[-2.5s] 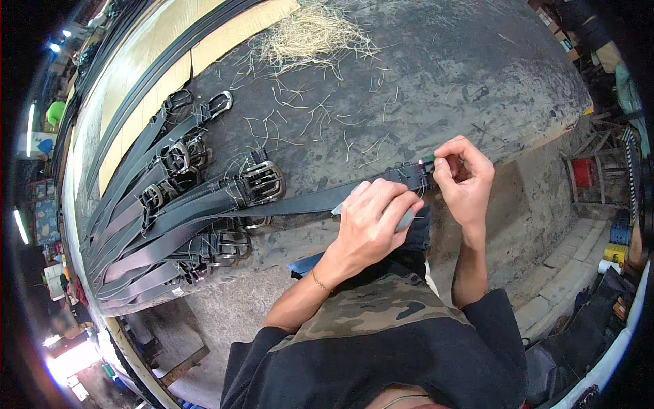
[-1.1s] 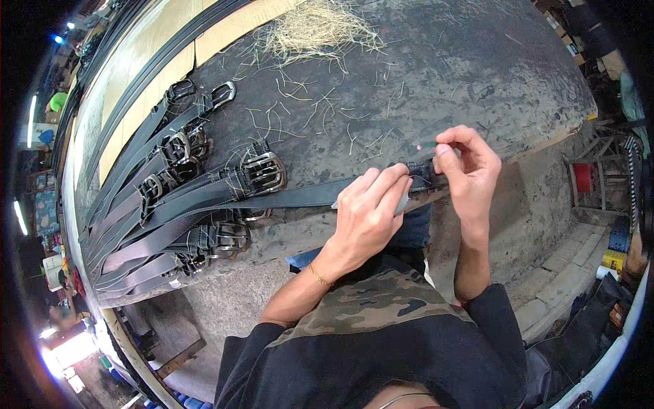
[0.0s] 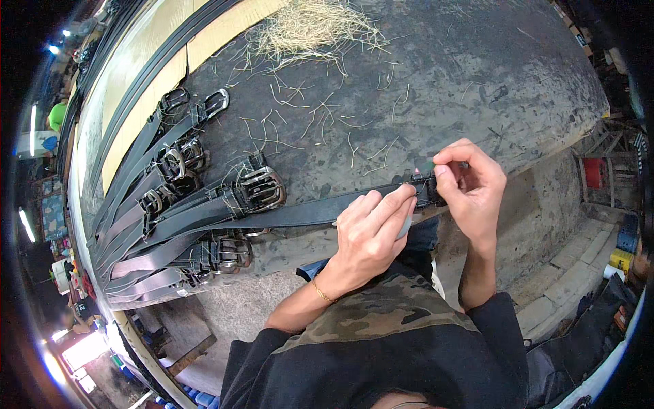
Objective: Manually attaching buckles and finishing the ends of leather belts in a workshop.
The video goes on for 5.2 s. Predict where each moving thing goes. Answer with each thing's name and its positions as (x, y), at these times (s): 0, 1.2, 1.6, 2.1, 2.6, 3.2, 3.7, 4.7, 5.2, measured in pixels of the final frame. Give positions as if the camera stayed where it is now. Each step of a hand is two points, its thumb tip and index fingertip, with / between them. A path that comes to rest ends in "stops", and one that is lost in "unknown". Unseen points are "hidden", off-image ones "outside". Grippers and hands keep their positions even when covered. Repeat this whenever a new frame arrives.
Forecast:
grey cloth: (405, 224) (392, 232) (385, 230) (403, 210) hidden hidden (373, 218) (392, 222) (355, 215)
small green burning stick: (426, 167) (415, 184) (429, 159) (434, 156) (412, 175) (412, 178) (435, 152) (447, 163) (464, 166)
left hand: (406, 205)/(409, 196) (404, 217)/(408, 206) (401, 215)/(403, 207) (404, 201)/(410, 185) (395, 199)/(399, 187) (392, 198)/(397, 187) (388, 203)/(376, 195) (417, 218)/(418, 212) (423, 221)/(434, 214)
right hand: (436, 168)/(438, 162) (428, 181)/(428, 173) (439, 161)/(439, 156) (443, 157)/(443, 152) (426, 175)/(427, 167) (424, 178)/(427, 171) (444, 154)/(443, 150) (457, 167)/(458, 161) (473, 165)/(475, 161)

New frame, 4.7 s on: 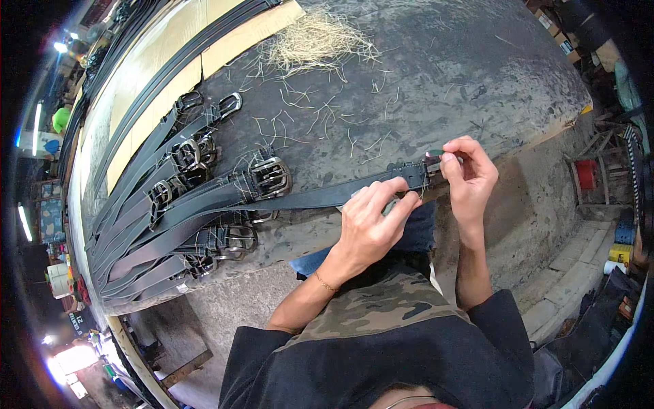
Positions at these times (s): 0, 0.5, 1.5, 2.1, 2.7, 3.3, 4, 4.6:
grey cloth: (388, 208) (354, 203) (367, 198) (369, 198) (370, 198) (365, 194) (361, 189) (366, 172)
small green burning stick: (435, 153) (451, 153) (433, 182) (432, 178) (414, 185) (418, 176) (450, 123) (509, 140)
left hand: (412, 204)/(412, 195) (418, 208)/(427, 199) (411, 227)/(422, 213) (410, 229)/(421, 213) (410, 228)/(420, 215) (400, 212)/(409, 203) (368, 225)/(392, 206) (394, 211)/(406, 173)
right hand: (444, 156)/(445, 150) (459, 152)/(460, 149) (441, 180)/(445, 178) (439, 179)/(443, 176) (425, 180)/(423, 175) (428, 173)/(426, 166) (458, 133)/(458, 124) (516, 152)/(518, 147)

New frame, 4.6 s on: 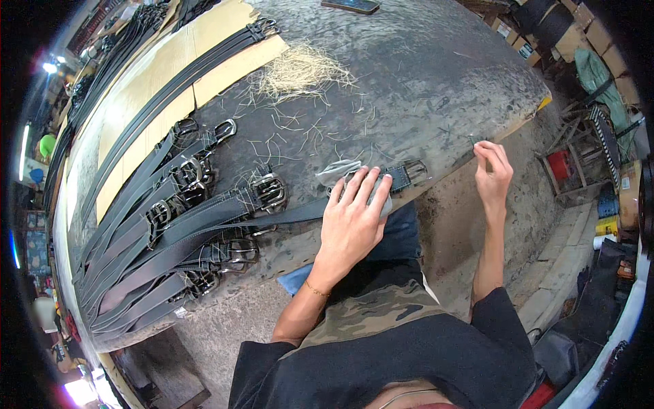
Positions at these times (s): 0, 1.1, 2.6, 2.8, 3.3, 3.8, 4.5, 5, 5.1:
black leather belt with buckle: (268, 220) (268, 220) (268, 220) (268, 220) (247, 226) (189, 223) (210, 107) (121, 119) (108, 109)
grey cloth: (353, 182) (415, 130) (437, 230) (454, 242) (398, 189) (330, 133) (116, 280) hidden hidden
small green burning stick: (474, 140) (504, 180) (488, 135) (502, 139) (426, 116) (367, 26) outside outside outside
left hand: (382, 215)/(388, 178) (437, 157)/(452, 114) (444, 235)/(441, 225) (466, 234)/(451, 233) (394, 192)/(390, 174) (349, 143)/(332, 132) (116, 283)/(105, 278) unknown
right hand: (482, 149)/(483, 144) (505, 185)/(504, 179) (494, 137)/(492, 130) (507, 143)/(503, 134) (431, 113)/(421, 125) (377, 18)/(379, 36) outside outside outside

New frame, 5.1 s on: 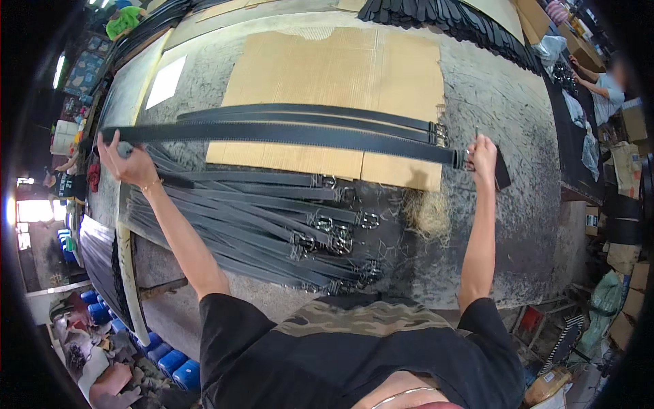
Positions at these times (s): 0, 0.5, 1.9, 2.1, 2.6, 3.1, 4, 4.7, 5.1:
black leather belt with buckle: (291, 133) (309, 116) (298, 113) (292, 111) (284, 113) (282, 114) (276, 114) (281, 112) (294, 113)
grey cloth: (125, 150) (243, 131) (233, 124) (238, 119) (228, 126) (219, 133) (216, 135) (220, 126) (264, 119)
left hand: (129, 142)/(120, 132) (244, 134)/(243, 120) (251, 113)/(251, 101) (251, 110)/(249, 102) (248, 119)/(247, 111) (233, 122)/(228, 111) (226, 119)/(224, 110) (239, 118)/(241, 110) (284, 119)/(289, 110)
right hand: (480, 134)/(474, 140) (461, 120)/(462, 125) (441, 113)/(443, 113) (446, 114)/(448, 114) (445, 113)/(448, 115) (446, 115)/(449, 117) (449, 115)/(453, 116) (447, 115)/(451, 116) (442, 118)/(444, 118)

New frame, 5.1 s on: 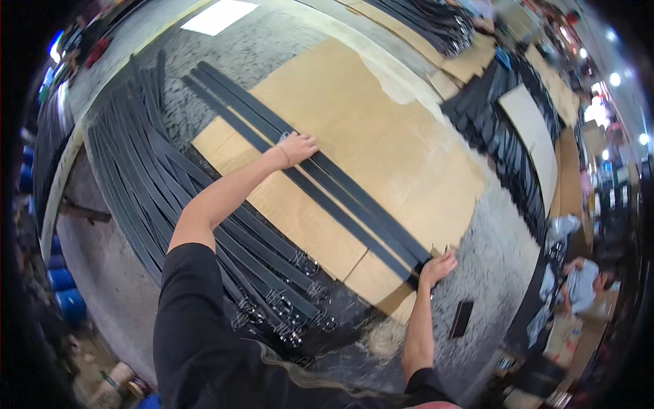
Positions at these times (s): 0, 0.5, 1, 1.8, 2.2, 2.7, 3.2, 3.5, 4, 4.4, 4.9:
black leather belt with buckle: (325, 164) (342, 155) stops
black leather belt with buckle: hidden hidden hidden hidden hidden hidden hidden hidden hidden (177, 253) (186, 268)
black leather belt with buckle: hidden hidden hidden (187, 322) (187, 322) (170, 300) (186, 318) (193, 305) (191, 309) hidden hidden
grey cloth: (285, 137) (293, 238) (313, 361) (289, 368) (250, 340) hidden hidden hidden (293, 358) hidden hidden
small green burning stick: hidden (465, 291) (409, 357) hidden hidden hidden hidden hidden hidden hidden hidden
left hand: (306, 153)/(317, 148) (312, 249)/(317, 241) (320, 366)/(322, 357) (298, 377)/(294, 369) (255, 345)/(254, 334) (258, 338)/(259, 335) (297, 355)/(308, 349) (296, 358)/(305, 353) (293, 360)/(294, 354) (247, 307)/(257, 288) (269, 348)/(278, 338)
right hand: (449, 253)/(450, 252) (466, 295)/(465, 291) (409, 362)/(412, 358) (388, 398)/(392, 396) (390, 400)/(394, 398) (399, 389)/(403, 387) (401, 387)/(405, 386) (401, 387)/(405, 387) (405, 384)/(409, 383) (400, 375)/(404, 374) (388, 384)/(393, 385)

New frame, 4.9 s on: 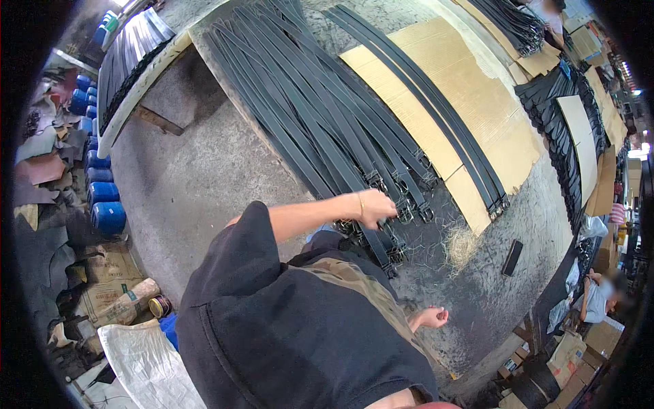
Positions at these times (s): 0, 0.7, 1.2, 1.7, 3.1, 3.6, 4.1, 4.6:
black leather belt with buckle: (319, 138) (350, 168) (396, 222) (403, 249) (397, 251) (396, 250) (409, 261) (409, 261)
grey cloth: hidden hidden (412, 280) hidden hidden hidden (435, 305) (444, 328)
small green burning stick: hidden (429, 247) hidden hidden (430, 335) (425, 339) (448, 318) hidden
left hand: (373, 225)/(385, 216) (399, 271)/(421, 257) (410, 285)/(425, 275) (396, 292)/(409, 287) (394, 294)/(409, 288) (389, 299)/(399, 295) (439, 313)/(442, 297) (436, 293)/(442, 275)
right hand: (443, 308)/(446, 310) (429, 252)/(440, 252) (438, 273)/(447, 270) (435, 316)/(444, 316) (430, 338)/(431, 336) (427, 341)/(426, 345) (446, 318)/(448, 320) (457, 332)/(458, 334)

